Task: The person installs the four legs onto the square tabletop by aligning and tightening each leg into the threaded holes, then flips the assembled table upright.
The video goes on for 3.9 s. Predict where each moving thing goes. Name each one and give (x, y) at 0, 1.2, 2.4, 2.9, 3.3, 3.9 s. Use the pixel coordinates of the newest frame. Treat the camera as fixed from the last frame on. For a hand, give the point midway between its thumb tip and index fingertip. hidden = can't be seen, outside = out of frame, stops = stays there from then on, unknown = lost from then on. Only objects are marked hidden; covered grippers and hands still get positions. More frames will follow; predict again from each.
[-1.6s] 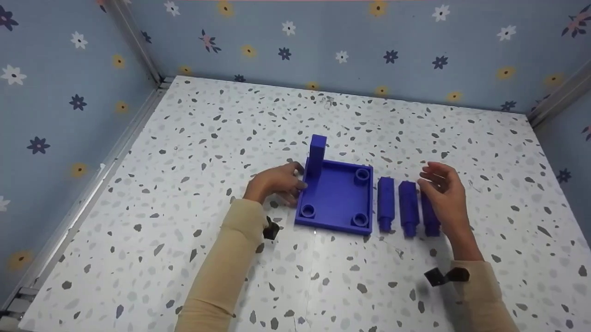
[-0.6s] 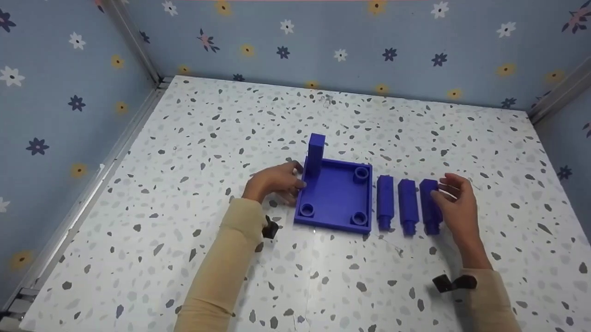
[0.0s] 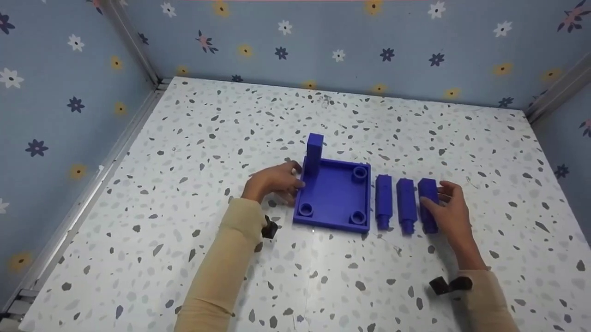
blue table leg: (428, 205) (437, 197) (424, 184) (410, 177) (397, 170) (381, 159)
right hand: (426, 184) (436, 182) (425, 171) (412, 163) (399, 158) (385, 149)

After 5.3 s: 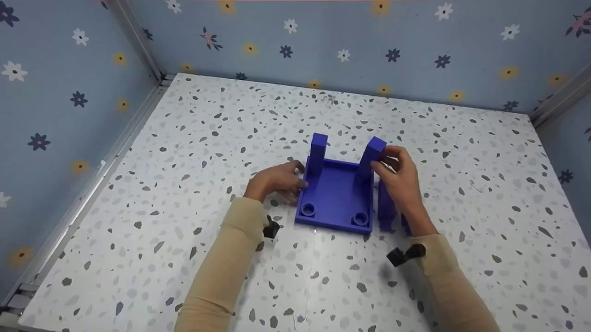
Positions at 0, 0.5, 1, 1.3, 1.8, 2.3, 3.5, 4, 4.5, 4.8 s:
right hand: (370, 152) (370, 153) (379, 136) (375, 135) (373, 137) (370, 141) (375, 138) (371, 137) (370, 142) (369, 144)

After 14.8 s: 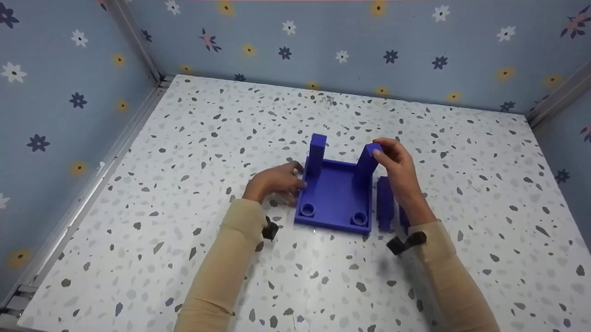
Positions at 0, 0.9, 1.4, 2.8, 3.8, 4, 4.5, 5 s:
right hand: (367, 142) (366, 144) (367, 143) (367, 142) (393, 149) (399, 153) (406, 163) (406, 172)

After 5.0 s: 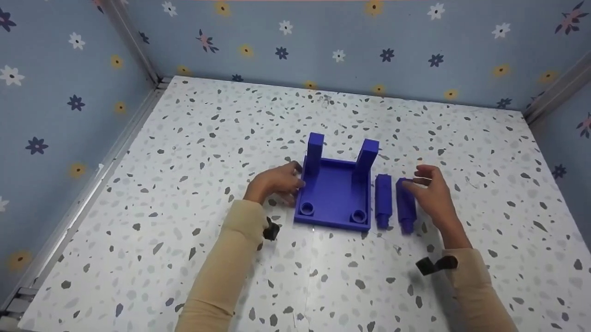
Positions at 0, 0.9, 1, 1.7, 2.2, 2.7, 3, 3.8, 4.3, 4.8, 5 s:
blue table leg: (406, 205) (409, 205) (410, 205) (412, 205) (410, 202) (404, 198) (402, 194) (385, 191) (366, 191) (344, 193) (337, 193)
right hand: (404, 170) (402, 178) (402, 178) (407, 176) (407, 173) (402, 169) (399, 165) (382, 157) (366, 155) (345, 160) (338, 161)

